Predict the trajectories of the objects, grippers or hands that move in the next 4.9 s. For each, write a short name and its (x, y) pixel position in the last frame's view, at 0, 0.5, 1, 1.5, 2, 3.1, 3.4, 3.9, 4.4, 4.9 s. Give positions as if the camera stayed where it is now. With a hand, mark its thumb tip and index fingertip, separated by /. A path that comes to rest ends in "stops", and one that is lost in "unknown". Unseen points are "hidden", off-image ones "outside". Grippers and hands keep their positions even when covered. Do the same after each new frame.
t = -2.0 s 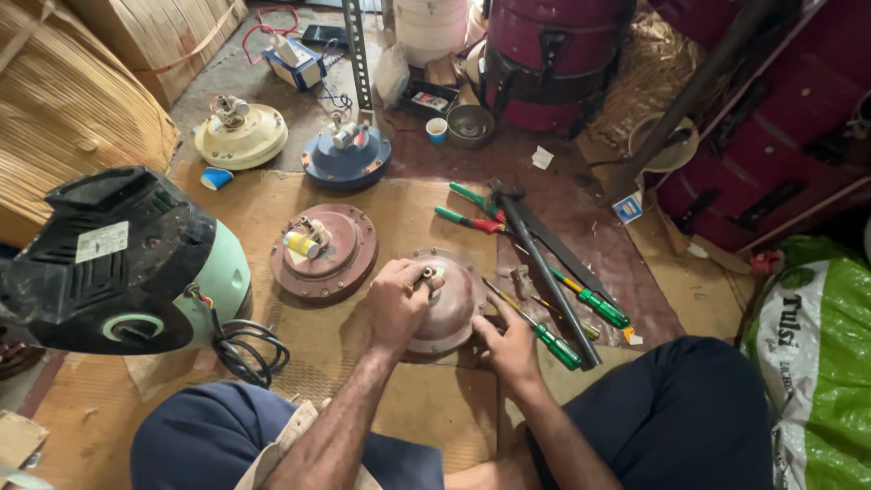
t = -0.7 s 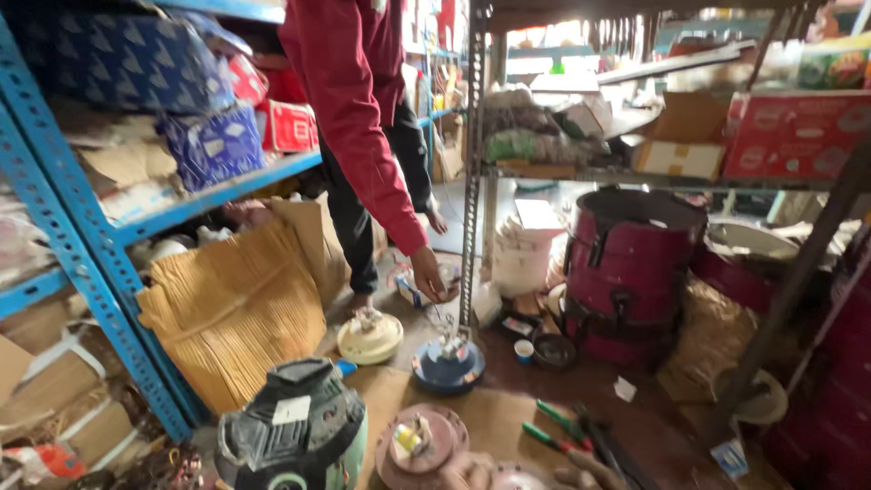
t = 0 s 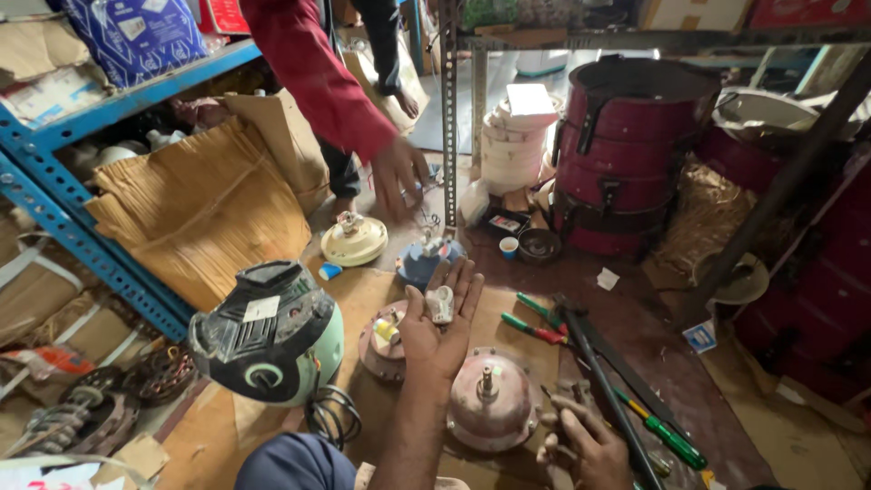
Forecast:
white plastic ring bracket: (440, 305) (498, 375) (512, 424) (529, 474) (532, 471) (526, 471) (525, 463) (522, 460) (522, 461) (533, 472)
small clear plastic bag: (440, 305) (498, 378) (512, 426) (529, 475) (532, 475) (528, 474) (527, 465) (525, 465) (523, 466) (533, 476)
left hand: (404, 280)/(443, 256) (442, 346)/(499, 327) (477, 408)/(501, 400) (528, 479)/(534, 465) (530, 480)/(533, 449) (520, 487)/(522, 453) (516, 470)/(515, 442) (516, 468)/(518, 443) (514, 466)/(517, 446) (523, 475)/(530, 450)
right hand: (567, 413)/(554, 400) (508, 400)/(516, 382) (526, 441)/(521, 436) (548, 486)/outside (552, 484)/(547, 465) (557, 470)/(557, 459) (557, 475)/(559, 486) (539, 482)/(541, 459) outside/(535, 485) (546, 470)/(547, 453)

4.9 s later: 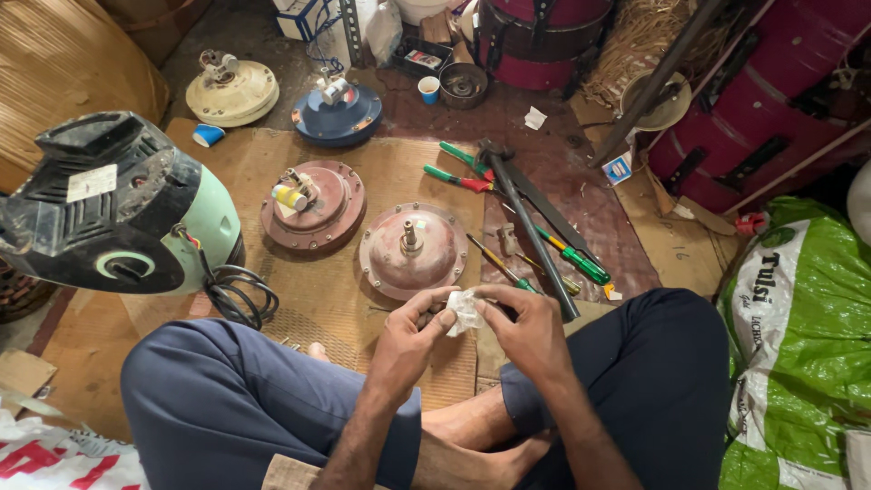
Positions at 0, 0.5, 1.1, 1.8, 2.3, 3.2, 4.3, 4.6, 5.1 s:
white plastic ring bracket: (463, 309) (467, 322) (471, 317) (462, 307) (467, 305) (503, 287) (428, 290) (422, 288) (442, 283)
small clear plastic bag: (463, 312) (468, 324) (473, 318) (470, 323) (478, 316) (437, 341) hidden hidden (534, 312)
left hand: (454, 312)/(459, 290) (457, 318)/(466, 311) (455, 323)/(461, 318) (449, 314)/(456, 309) (443, 312)/(450, 305) (411, 317)/(407, 310) (406, 294)/(458, 292) (401, 294)/(449, 287) (429, 288)/(430, 287)
right hand: (476, 304)/(476, 289) (476, 310)/(467, 274) (486, 298)/(482, 300) (477, 319)/(474, 318) (481, 300)/(480, 290) (518, 288)/(514, 286) (438, 342)/(438, 338) (434, 342)/(436, 332) (470, 305)/(467, 279)

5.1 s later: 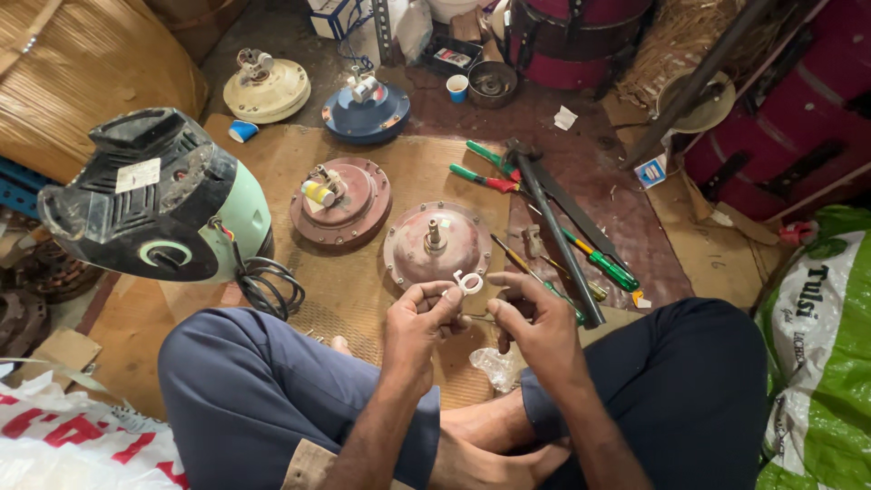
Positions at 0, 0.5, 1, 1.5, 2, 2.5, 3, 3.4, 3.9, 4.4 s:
white plastic ring bracket: (465, 284) (511, 279) (513, 281) (496, 282) (489, 290) (448, 321) (448, 333) (443, 335) stops
left hand: (452, 290)/(454, 288) (433, 248)/(433, 254) (435, 224)/(432, 217) (424, 234)/(428, 219) (426, 237)/(432, 228) (425, 240)/(435, 228) (423, 235)/(432, 225) (421, 245)/(434, 228) (411, 251)/(414, 244) (472, 300)/(476, 291)
right hand: (493, 308)/(490, 282) (518, 289)/(516, 276) (516, 288)/(511, 282) (511, 292)/(509, 285) (509, 296)/(506, 293) (467, 320)/(465, 322) (468, 331)/(466, 330) (459, 337)/(460, 329) (476, 314)/(483, 313) (491, 300)/(490, 291)

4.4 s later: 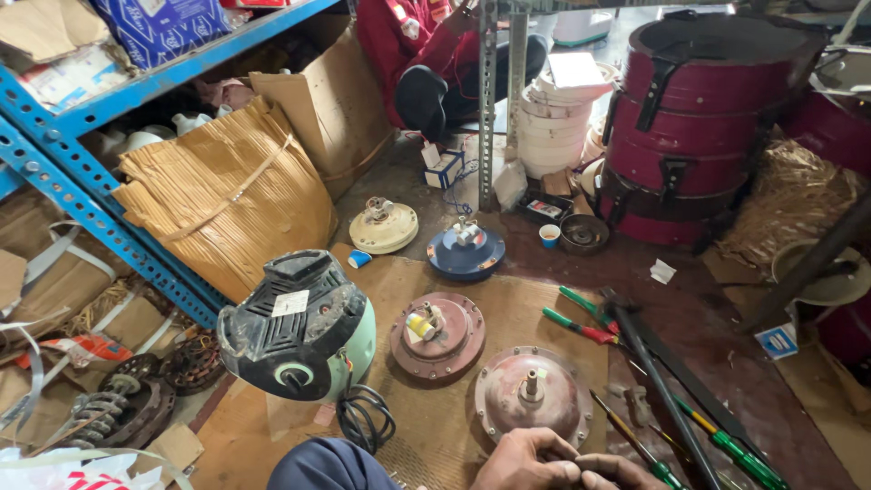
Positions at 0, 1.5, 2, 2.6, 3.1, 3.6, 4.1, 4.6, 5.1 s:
white plastic ring bracket: outside outside outside outside (558, 465) (562, 465) (567, 465) (568, 460) (544, 399)
thin metal screw: hidden hidden (584, 446) (574, 476) (565, 489) hidden hidden hidden hidden
left hand: (569, 473)/(572, 460) (582, 459)/(574, 457) (498, 382)/(498, 376) outside/(524, 480) (549, 480)/(548, 467) (550, 481)/(551, 465) (556, 483)/(553, 460) (547, 469)/(550, 444) (536, 412)/(527, 391)
right hand: (583, 469)/(580, 456) (585, 451)/(587, 444) (590, 459)/(589, 449) (590, 467)/(587, 457) (575, 488)/(572, 476) (571, 485)/(568, 472) (569, 481)/(570, 472) (573, 480)/(570, 440) (557, 417)/(554, 385)

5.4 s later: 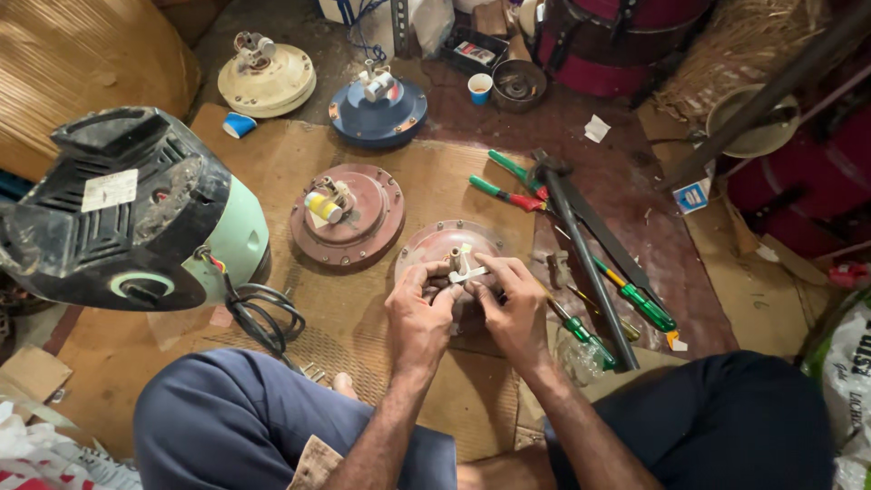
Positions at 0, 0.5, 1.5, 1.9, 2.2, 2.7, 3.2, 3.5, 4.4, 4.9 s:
yellow-handled screwdriver: (615, 321) (615, 321) (615, 321) (607, 316) (602, 313) (533, 320) (477, 313) stops
right hand: (474, 285)/(479, 254) (472, 278)/(476, 247) (470, 277)/(479, 249) (627, 293)/(623, 284) (595, 297)/(611, 303) (532, 334)/(533, 318) (473, 320)/(480, 302) (471, 317)/(479, 300) stops

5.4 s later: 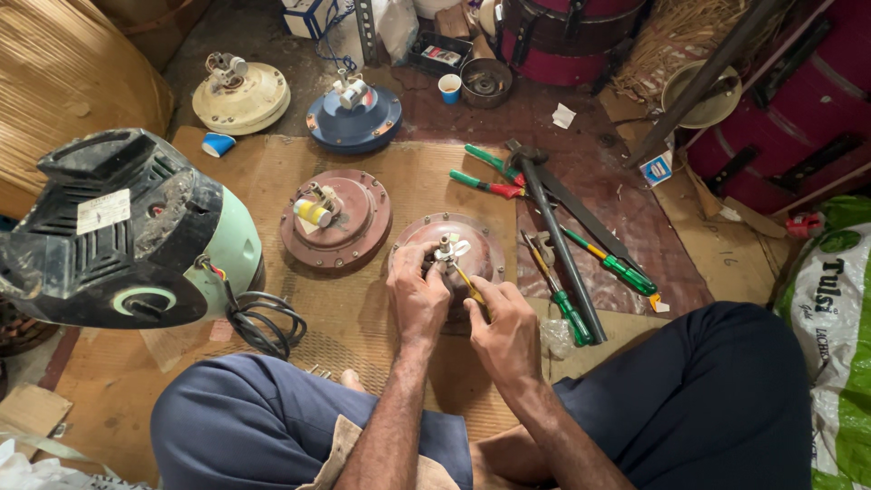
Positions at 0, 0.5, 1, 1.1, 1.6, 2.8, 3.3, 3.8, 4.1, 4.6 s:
right hand: (470, 302)/(474, 277) (467, 294)/(472, 280) (478, 284)/(461, 289) (473, 287)/(462, 291) (472, 280)/(458, 290) (470, 280)/(463, 293) (463, 280)/(468, 291) (463, 282)/(471, 284) (473, 271)/(465, 290) (472, 274)/(462, 291)

